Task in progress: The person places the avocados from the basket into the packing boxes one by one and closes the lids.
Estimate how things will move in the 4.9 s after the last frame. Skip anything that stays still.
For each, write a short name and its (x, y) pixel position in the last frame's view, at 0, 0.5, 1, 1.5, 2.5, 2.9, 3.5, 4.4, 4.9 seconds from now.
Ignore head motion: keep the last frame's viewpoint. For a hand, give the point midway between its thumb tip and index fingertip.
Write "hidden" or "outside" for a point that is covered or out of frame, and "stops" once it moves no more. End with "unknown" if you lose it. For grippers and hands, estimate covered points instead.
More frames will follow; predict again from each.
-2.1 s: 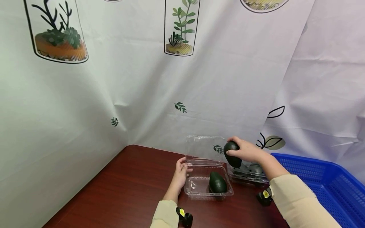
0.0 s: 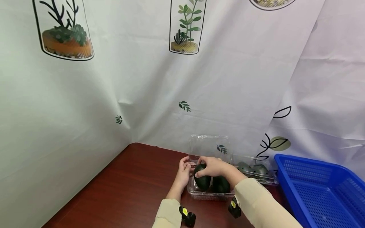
clear plastic clamshell box: (211, 179) (211, 179) (211, 179) (211, 179) (211, 179) (211, 178) (212, 180) (211, 178) (209, 172)
dark green avocado: (221, 185) (221, 185) (221, 185) (221, 185) (221, 185) (221, 185) (221, 185) (222, 180) (219, 175)
left hand: (186, 162) (186, 163) (187, 163) (187, 162) (187, 162) (187, 161) (187, 171) (187, 191) (187, 182)
right hand: (194, 173) (193, 182) (193, 182) (194, 173) (230, 155) (232, 156) (234, 174) (234, 197) (229, 189)

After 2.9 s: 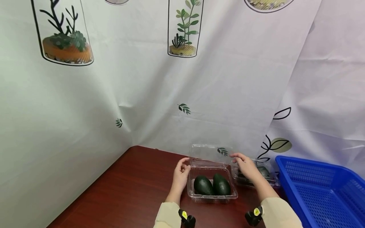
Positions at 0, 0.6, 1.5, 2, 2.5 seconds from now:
dark green avocado: (204, 186) (204, 186) (203, 183) (201, 176) (201, 166)
clear plastic clamshell box: (212, 181) (212, 182) (211, 180) (210, 174) (209, 164)
dark green avocado: (221, 185) (221, 185) (221, 182) (218, 177) (218, 166)
left hand: (187, 164) (187, 173) (187, 194) (187, 184) (189, 173)
right hand: (233, 158) (234, 176) (234, 199) (229, 191) (223, 181)

